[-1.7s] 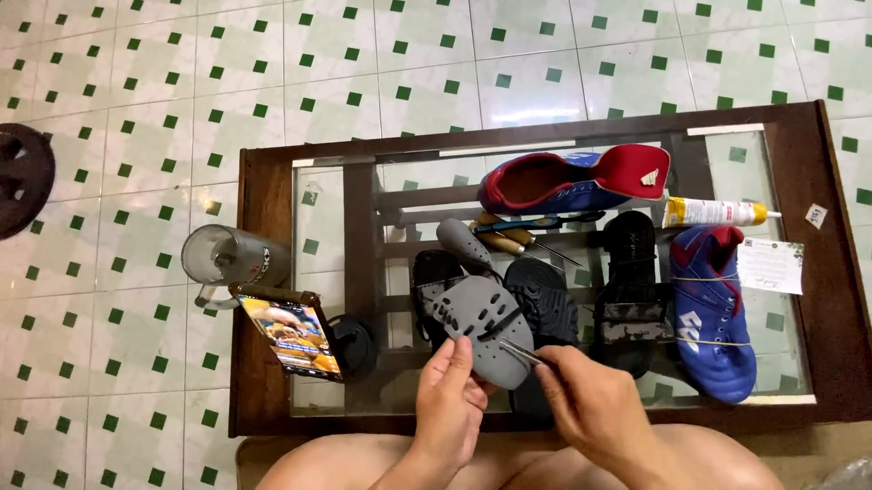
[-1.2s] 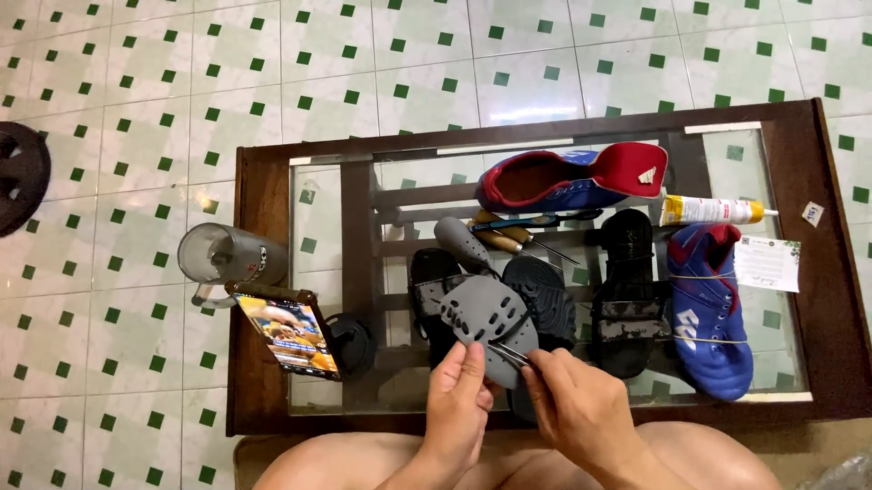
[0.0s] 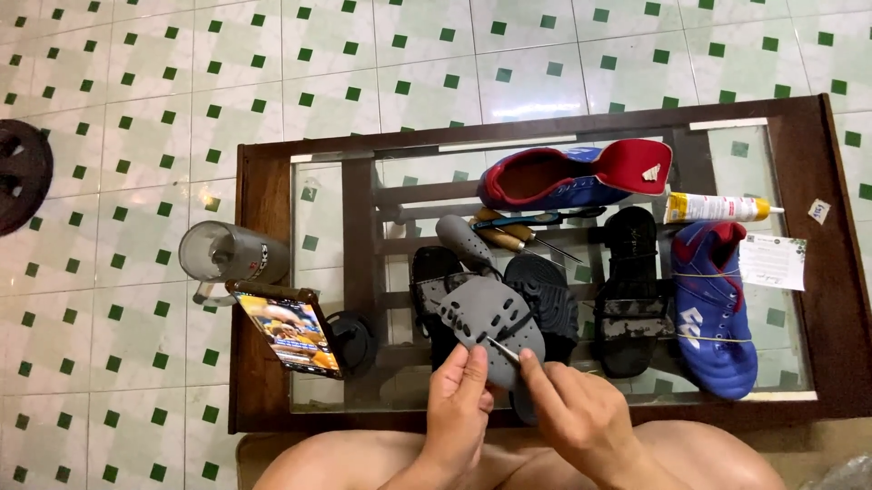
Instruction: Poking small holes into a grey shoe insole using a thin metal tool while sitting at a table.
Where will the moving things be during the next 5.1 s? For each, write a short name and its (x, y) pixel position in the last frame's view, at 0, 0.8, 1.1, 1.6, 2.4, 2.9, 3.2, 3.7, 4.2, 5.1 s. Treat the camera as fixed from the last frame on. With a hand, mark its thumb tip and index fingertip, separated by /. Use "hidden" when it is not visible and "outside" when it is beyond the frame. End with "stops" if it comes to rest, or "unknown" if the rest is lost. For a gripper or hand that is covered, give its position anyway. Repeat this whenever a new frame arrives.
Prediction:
left hand: (481, 353)/(502, 343) (479, 351)/(499, 349) (481, 353)/(498, 358) (483, 354)/(502, 353) (481, 353)/(501, 350) (483, 352)/(502, 356) (484, 352)/(501, 359) stops
right hand: (540, 384)/(525, 354) (531, 380)/(523, 363) (531, 377)/(521, 363) (529, 380)/(525, 368) (529, 371)/(530, 358) (531, 372)/(533, 360) (534, 378)/(531, 387) (535, 376)/(530, 388) (531, 379)/(531, 388) (529, 375)/(529, 362)

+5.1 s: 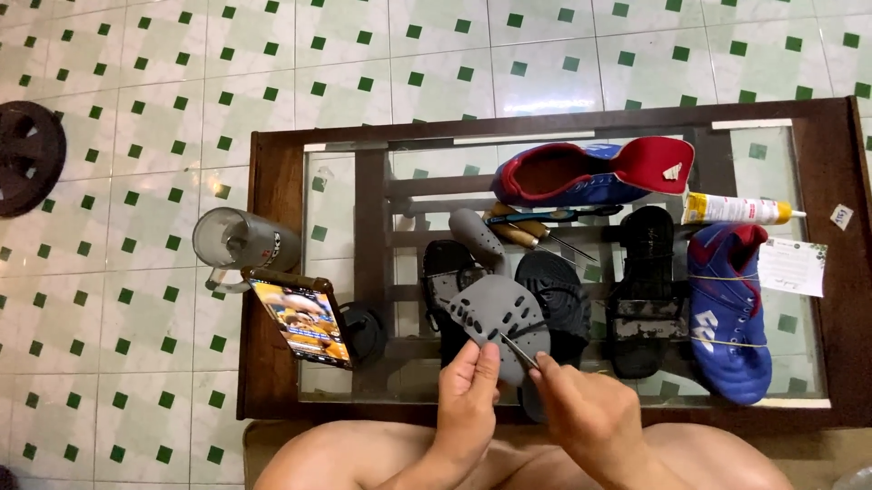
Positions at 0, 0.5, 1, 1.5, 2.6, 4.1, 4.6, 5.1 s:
thin metal tool: (525, 355) (524, 354) (525, 352) (525, 352) (550, 348) (528, 355) stops
left hand: (493, 352)/(510, 361) (495, 351)/(512, 363) (495, 351)/(512, 364) (495, 350)/(513, 358) (491, 348)/(511, 338) (497, 355)/(516, 359) (498, 355)/(517, 360) (496, 354)/(514, 366)
right hand: (541, 374)/(542, 361) (542, 372)/(540, 361) (542, 371)/(541, 362) (543, 373)/(543, 357) (568, 368)/(558, 352) (545, 376)/(540, 364) (545, 374)/(546, 359) (544, 373)/(547, 356)

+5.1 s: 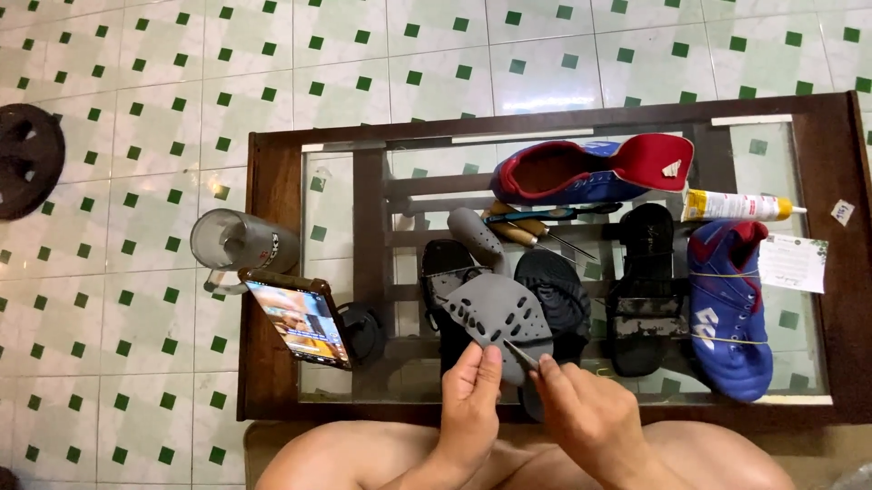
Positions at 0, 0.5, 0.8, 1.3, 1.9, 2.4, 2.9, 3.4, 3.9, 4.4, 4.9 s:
right hand: (542, 374)/(544, 357) (540, 382)/(543, 364) (540, 380)/(533, 380) (543, 378)/(536, 376) (541, 379)/(536, 379) (544, 378)/(535, 381) (542, 380)/(533, 382) (544, 377)/(532, 391) stops

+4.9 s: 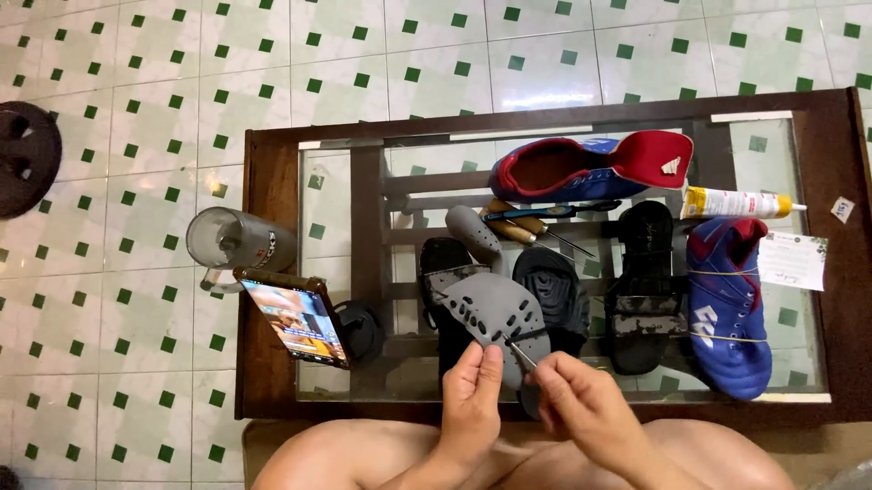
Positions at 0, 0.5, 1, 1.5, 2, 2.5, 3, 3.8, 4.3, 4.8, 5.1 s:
thin metal tool: (527, 359) (527, 358) (526, 358) (524, 356) (522, 355) (527, 361) (525, 360) (529, 363) (584, 309) (582, 340) (536, 353)
left hand: (496, 354)/(511, 368) (498, 353)/(515, 356) (496, 353)/(514, 356) (494, 352)/(511, 363) (493, 351)/(513, 352) (495, 352)/(504, 372) (495, 354)/(510, 368) (497, 355)/(511, 369) (477, 339)/(497, 322) (480, 343)/(490, 310) (491, 347)/(504, 325)
right hand: (542, 378)/(534, 391) (543, 377)/(534, 381) (541, 377)/(532, 386) (542, 374)/(533, 389) (539, 379)/(531, 377) (543, 376)/(530, 390) (543, 379)/(531, 384) (548, 368)/(532, 397) (604, 332)/(608, 319) (604, 360)/(585, 356) (558, 372)/(554, 356)

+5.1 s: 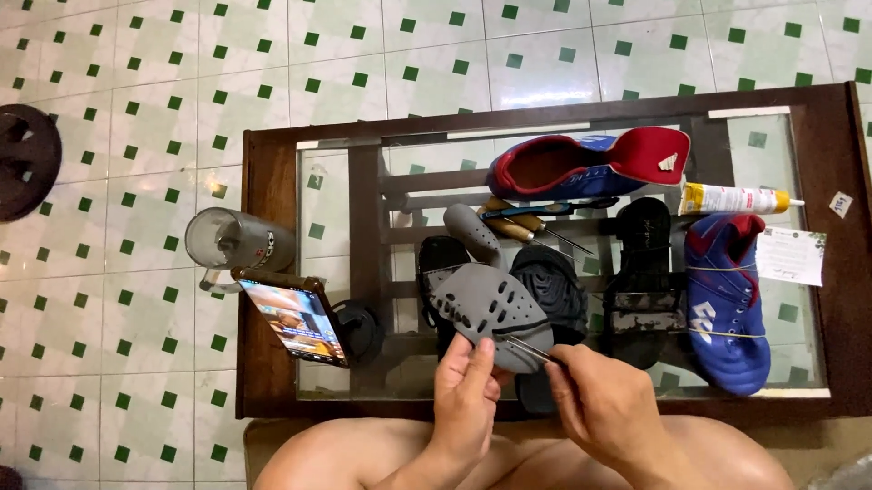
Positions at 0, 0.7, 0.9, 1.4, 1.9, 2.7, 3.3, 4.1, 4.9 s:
left hand: (488, 345)/(501, 323) (498, 352)/(512, 331) (500, 353)/(514, 331) (498, 350)/(513, 329) (496, 350)/(511, 334) (494, 352)/(511, 338) (494, 351)/(510, 333) (494, 350)/(511, 341) (494, 351)/(510, 333)
right hand: (555, 370)/(551, 354) (540, 362)/(542, 346) (546, 372)/(538, 353) (539, 374)/(537, 355) (541, 372)/(532, 369) (539, 367)/(539, 351) (538, 370)/(536, 354) (538, 376)/(536, 368) (538, 369)/(534, 361)

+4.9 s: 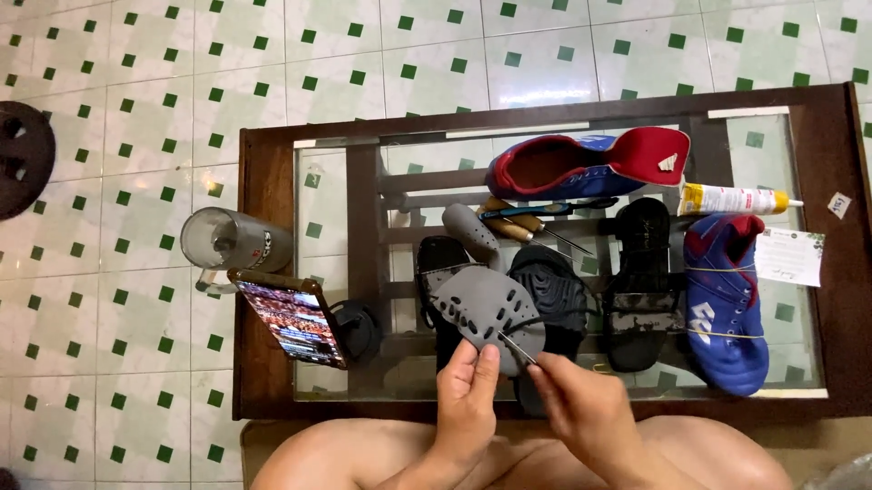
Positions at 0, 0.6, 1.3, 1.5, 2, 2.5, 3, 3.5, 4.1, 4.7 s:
right hand: (538, 372)/(534, 364) (542, 375)/(531, 386) (539, 379)/(544, 360) (537, 374)/(538, 364) (536, 374)/(537, 367) (539, 372)/(539, 367) (538, 372)/(538, 369) (540, 378)/(534, 379) (543, 375)/(536, 384) (537, 380)/(541, 366)

